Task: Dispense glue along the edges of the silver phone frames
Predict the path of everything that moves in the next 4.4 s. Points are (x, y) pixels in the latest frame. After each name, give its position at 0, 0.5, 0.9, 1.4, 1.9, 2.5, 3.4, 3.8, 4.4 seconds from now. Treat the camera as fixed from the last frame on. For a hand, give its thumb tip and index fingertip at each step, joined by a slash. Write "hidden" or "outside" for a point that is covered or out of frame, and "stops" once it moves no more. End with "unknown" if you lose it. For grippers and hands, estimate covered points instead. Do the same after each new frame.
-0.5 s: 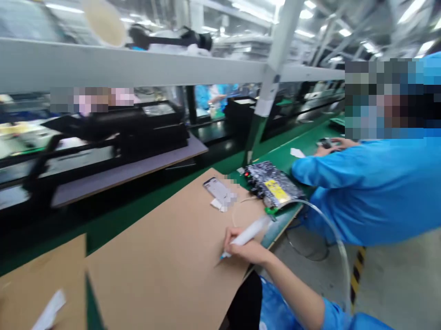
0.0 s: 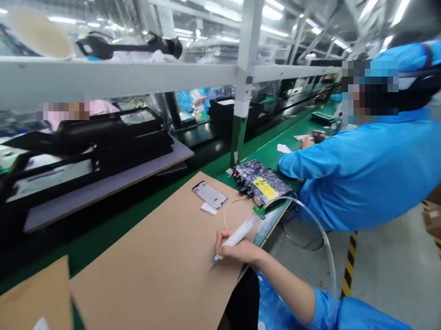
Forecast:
white glue syringe with blue tip: (239, 235) (253, 237) (251, 238) (245, 239) stops
right hand: (218, 250)/(223, 252) (226, 255)/(233, 253) (226, 256)/(230, 254) (214, 253)/(220, 250) stops

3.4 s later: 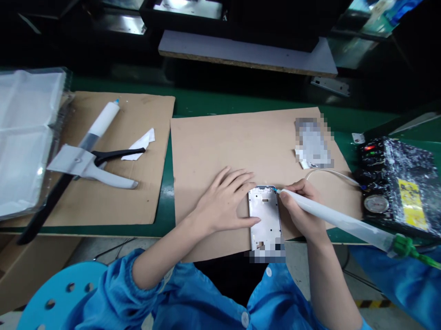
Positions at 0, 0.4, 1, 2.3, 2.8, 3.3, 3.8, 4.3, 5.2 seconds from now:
white glue syringe with blue tip: (336, 217) (337, 217) (337, 217) (349, 243) (342, 240) (343, 241) (346, 240) (346, 239) (344, 237)
silver phone frame: (265, 223) (265, 223) (265, 223) (258, 196) stops
left hand: (261, 222)/(257, 186) (261, 222)/(257, 186) (260, 222)/(256, 186) (257, 202)/(253, 177) stops
right hand: (280, 193)/(286, 197) (281, 193)/(287, 197) (280, 193)/(287, 197) (281, 223)/(289, 228) (276, 225)/(283, 231) (278, 225)/(284, 231) (279, 225)/(286, 230) (280, 225)/(287, 230) (281, 227)/(290, 234)

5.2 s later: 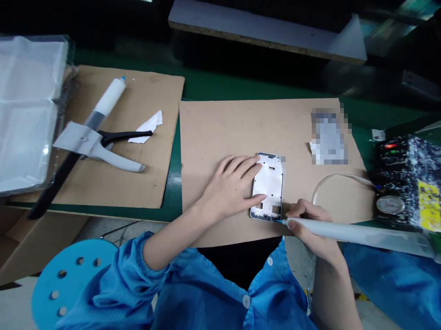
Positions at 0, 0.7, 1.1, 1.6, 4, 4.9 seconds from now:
white glue syringe with blue tip: (356, 234) (353, 233) (353, 232) (353, 233) (327, 215) (334, 229)
silver phone frame: (267, 187) (266, 187) (266, 187) (267, 187) (334, 70) (334, 70)
right hand: (288, 220)/(297, 227) (284, 219)/(290, 226) (284, 218)/(289, 225) (283, 216)/(288, 223) (287, 197)/(283, 197) (296, 202)/(288, 204)

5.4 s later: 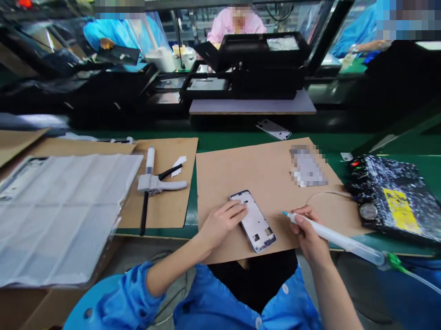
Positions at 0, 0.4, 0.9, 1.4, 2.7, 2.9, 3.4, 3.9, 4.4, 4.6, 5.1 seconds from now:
white glue syringe with blue tip: (335, 237) (330, 231) (315, 232) (309, 234) (314, 234) (315, 234) (315, 232) (315, 232) (325, 235) (329, 243) (327, 250)
silver phone frame: (253, 221) (259, 226) (261, 241) (261, 240) (261, 239) (261, 239) (261, 239) (261, 239) (260, 236) (261, 229) (259, 208)
left hand: (235, 215)/(247, 211) (256, 230)/(248, 195) (259, 238)/(253, 207) (259, 238)/(253, 207) (259, 237)/(253, 207) (259, 237)/(253, 207) (259, 236)/(253, 206) (259, 236)/(253, 206) (257, 235)/(257, 214) (253, 235)/(256, 224) (258, 231)/(253, 202)
right hand: (294, 215)/(296, 216) (284, 212)/(288, 214) (267, 213)/(274, 214) (264, 216)/(269, 216) (268, 214)/(276, 215) (269, 214)/(276, 215) (267, 214)/(275, 215) (267, 214)/(275, 216) (281, 209)/(288, 212) (282, 218)/(289, 222) (277, 236)/(286, 240)

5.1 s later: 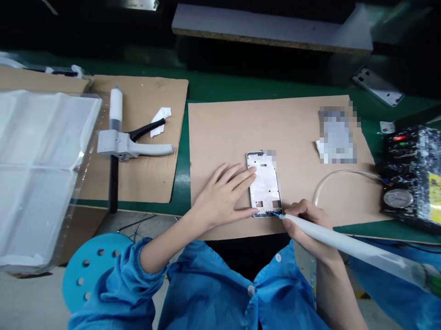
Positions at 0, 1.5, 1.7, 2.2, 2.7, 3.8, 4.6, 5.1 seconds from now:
white glue syringe with blue tip: (348, 245) (353, 243) (355, 243) (356, 240) (357, 239) (353, 237) (358, 232) (410, 262)
silver phone frame: (264, 184) (259, 183) (258, 183) (258, 183) (258, 183) (258, 183) (287, 129) (309, 43)
left hand: (259, 211)/(257, 177) (259, 210)/(255, 176) (259, 209)/(256, 176) (259, 209)/(255, 176) (259, 209)/(256, 176) (258, 209)/(256, 176) (250, 183)/(254, 157) (358, 124)/(334, 107)
right hand: (283, 219)/(293, 224) (287, 216)/(298, 224) (288, 217)/(298, 224) (287, 218)/(298, 225) (288, 217)/(298, 224) (285, 215)/(290, 222) (299, 205)/(296, 210) (361, 217)/(342, 218)

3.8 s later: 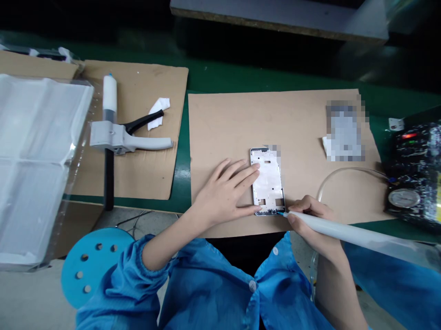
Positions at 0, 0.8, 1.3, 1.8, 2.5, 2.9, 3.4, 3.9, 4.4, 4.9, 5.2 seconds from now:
white glue syringe with blue tip: (360, 237) (365, 232) (418, 264) outside (352, 223) (336, 221) (324, 220) (328, 221) (331, 221) stops
silver phone frame: (267, 182) (303, 123) (330, 23) stops
silver phone frame: (345, 133) (345, 133) (346, 132) (306, 167) (252, 215) (259, 221) stops
left hand: (261, 206)/(259, 173) (253, 180)/(257, 153) (368, 120)/(343, 102) unknown
right hand: (288, 213)/(294, 220) (305, 204)/(300, 208) (371, 218)/(349, 218) (435, 255)/(411, 248) (291, 188)/(294, 192) (273, 195)/(278, 196) (269, 195)/(273, 194) (271, 193)/(276, 193) stops

